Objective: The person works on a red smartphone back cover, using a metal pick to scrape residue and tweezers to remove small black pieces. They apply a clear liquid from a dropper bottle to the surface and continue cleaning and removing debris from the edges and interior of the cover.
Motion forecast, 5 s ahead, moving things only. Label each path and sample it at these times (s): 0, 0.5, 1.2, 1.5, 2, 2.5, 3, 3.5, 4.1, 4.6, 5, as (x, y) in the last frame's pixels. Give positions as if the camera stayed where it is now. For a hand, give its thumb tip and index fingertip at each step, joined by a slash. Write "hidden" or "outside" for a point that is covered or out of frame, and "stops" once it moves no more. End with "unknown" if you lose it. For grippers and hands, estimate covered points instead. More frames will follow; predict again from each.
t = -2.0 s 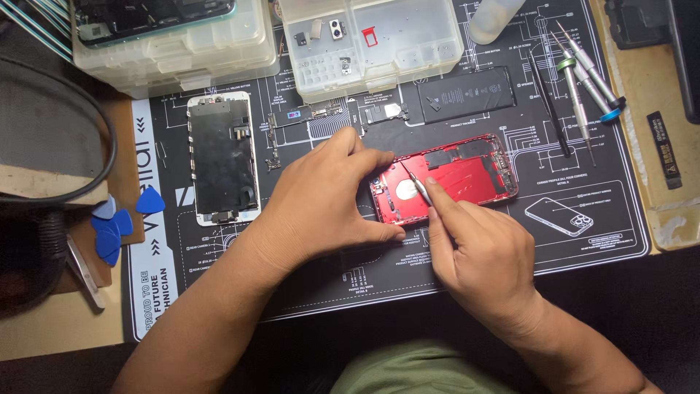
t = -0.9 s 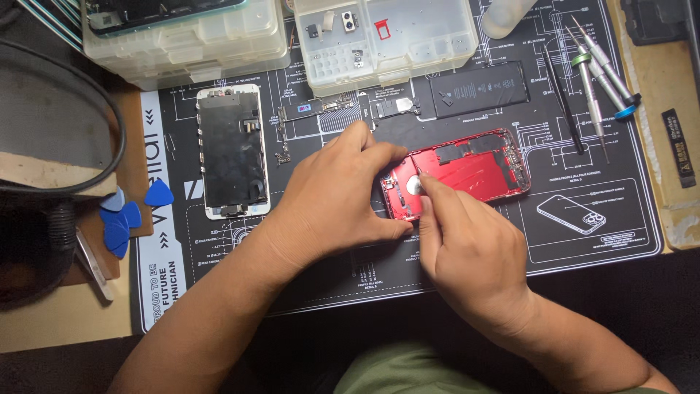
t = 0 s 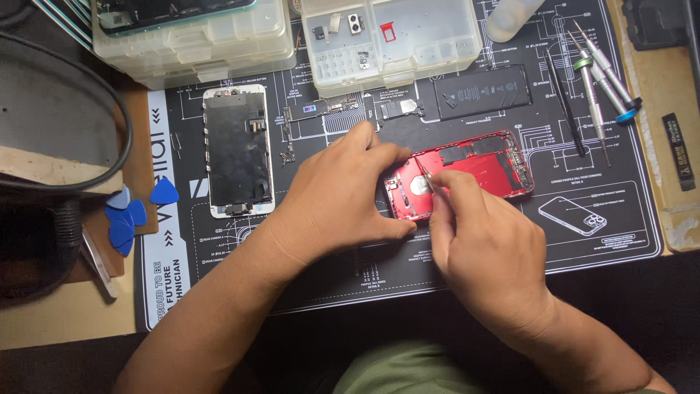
silver screwdriver with red cap: (434, 190) (438, 193) (432, 191) (431, 190) (432, 189) (481, 184) (557, 174) (549, 161) (553, 156) (551, 153) (538, 167)
right hand: (444, 196)/(441, 180) (442, 203)/(443, 183) (443, 206)/(438, 179) (445, 216)/(438, 176) (442, 207)/(436, 182) (488, 205)/(484, 172) (555, 173)/(549, 141) (557, 177)/(545, 133) (560, 174)/(551, 130) (558, 169)/(548, 126) (556, 176)/(537, 119)

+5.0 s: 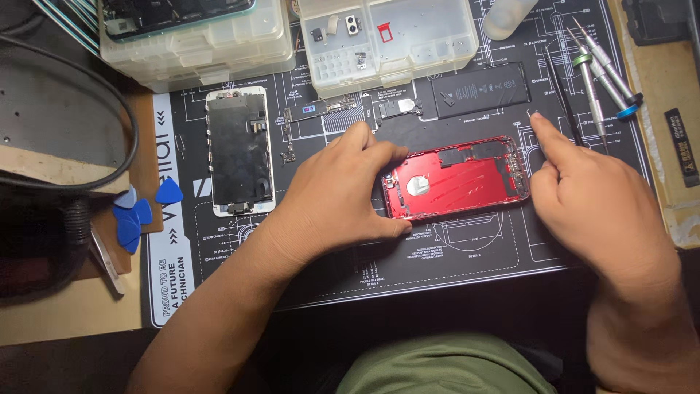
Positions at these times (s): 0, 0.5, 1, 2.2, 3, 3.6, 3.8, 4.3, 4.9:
silver screwdriver with red cap: (537, 164) (520, 183) (500, 204) (430, 198) (409, 193) (417, 194) (418, 196) (424, 200) (427, 203)
left hand: (409, 231)/(403, 156) (409, 231)/(402, 156) (408, 235)/(389, 169) (410, 232)/(389, 163) (401, 220)/(386, 165) (404, 223)/(382, 171) (408, 220)/(385, 168) (406, 228)/(387, 165) (405, 225)/(388, 163)
right hand: (555, 173)/(536, 116) (557, 179)/(535, 116) (497, 212)/(497, 185) (440, 207)/(432, 184) (411, 212)/(409, 187) (420, 209)/(417, 185) (422, 204)/(421, 190) (429, 210)/(419, 186) (423, 211)/(422, 183)

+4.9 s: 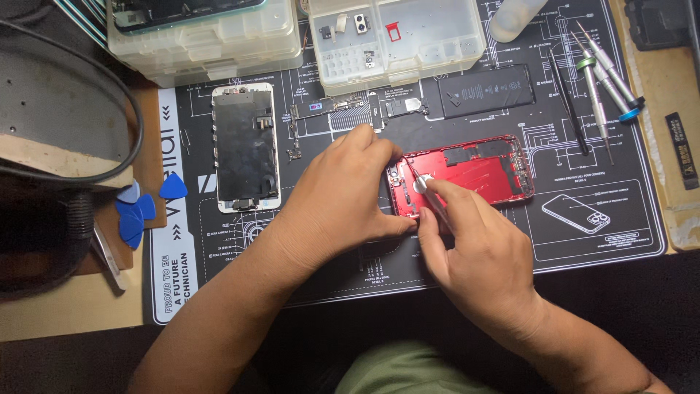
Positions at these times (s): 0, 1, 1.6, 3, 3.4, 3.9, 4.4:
red smartphone back cover: (459, 178) (461, 177) (461, 177) (459, 180) (458, 179) (459, 181) (456, 196)
silver screwdriver with red cap: (433, 201) (453, 199) (550, 172) hidden (558, 171) (568, 167) (555, 171)
left hand: (411, 223)/(394, 161) (412, 226)/(395, 162) (413, 228)/(395, 163) (414, 231)/(391, 166) (413, 230)/(391, 165) (413, 240)/(393, 166) (404, 249)/(393, 171)
right hand: (429, 209)/(429, 181) (457, 217)/(450, 187) (550, 175)/(543, 141) (553, 188)/(533, 121) (560, 186)/(557, 150) (572, 175)/(575, 168) (557, 172)/(555, 158)

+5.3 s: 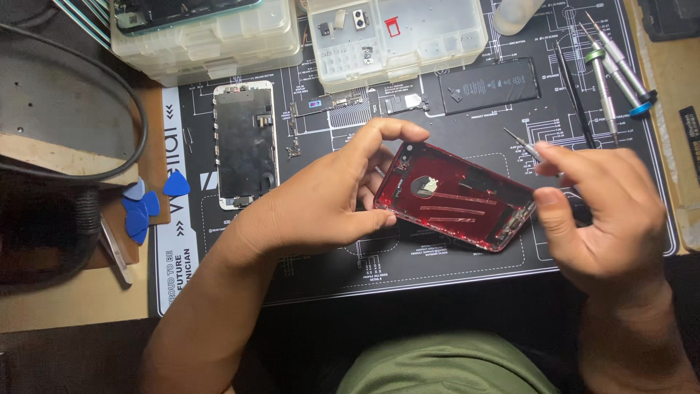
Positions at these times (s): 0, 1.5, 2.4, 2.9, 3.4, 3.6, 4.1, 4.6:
red smartphone back cover: (456, 196) (412, 216) (417, 212) stops
left hand: (389, 217)/(422, 140) (393, 176)/(411, 172) (403, 190)/(411, 190) (408, 187)/(422, 184) (406, 188)/(429, 181) (406, 189)/(427, 185) (406, 189)/(424, 187) (405, 186)/(425, 177)
right hand: (545, 187)/(541, 148) (451, 240)/(458, 152) (450, 260)/(455, 169) (450, 264)/(455, 173) (449, 265)/(457, 174) (448, 265)/(456, 174) stops

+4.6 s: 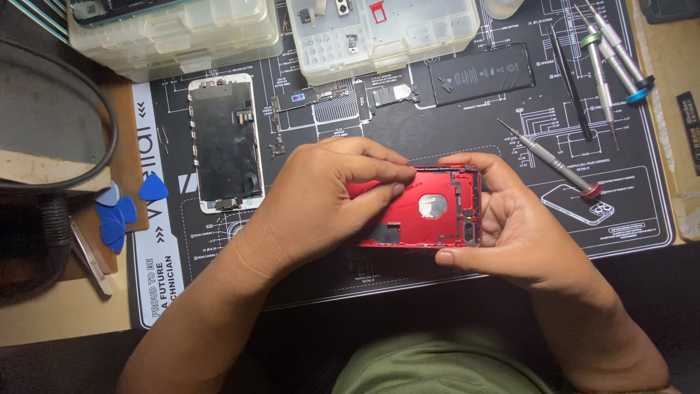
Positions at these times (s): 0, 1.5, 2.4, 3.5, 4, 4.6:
red smartphone back cover: (408, 206) (384, 204) (400, 207) (404, 212) (403, 211) (391, 199)
clear plastic dropper bottle: (503, 7) (503, 7) (583, 94) (517, 204) (520, 204) (551, 204)
left hand: (393, 185)/(414, 176) (411, 236)/(388, 174) (411, 252)/(397, 169) (414, 253)/(397, 174) (410, 250)/(399, 176) (400, 236)/(392, 162)
right hand: (440, 263)/(444, 166) (514, 12)/outside (576, 128)/(610, 62) (512, 210)/(524, 190) (515, 213)/(528, 188) (547, 237)/(571, 180)

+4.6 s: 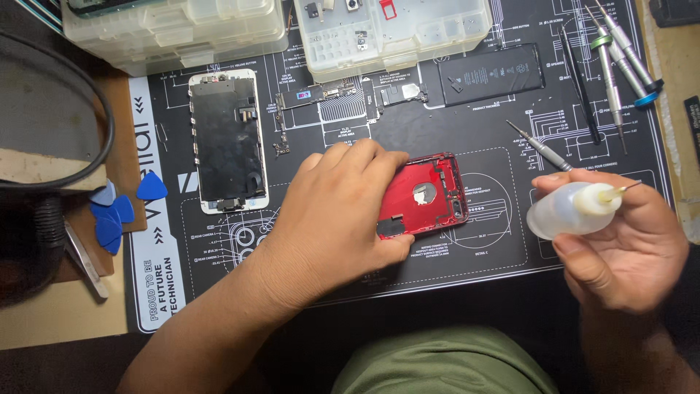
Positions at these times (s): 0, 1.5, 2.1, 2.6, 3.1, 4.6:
clear plastic dropper bottle: (571, 210) (531, 2) stops
left hand: (409, 239)/(402, 163) (406, 241)/(407, 168) (407, 251)/(412, 165) (404, 209)/(403, 187) (409, 186)/(411, 180) (405, 186)/(415, 176)
right hand: (559, 241)/(583, 184) (536, 6)/outside (493, 220)/(511, 139) (453, 241)/(465, 159) stops

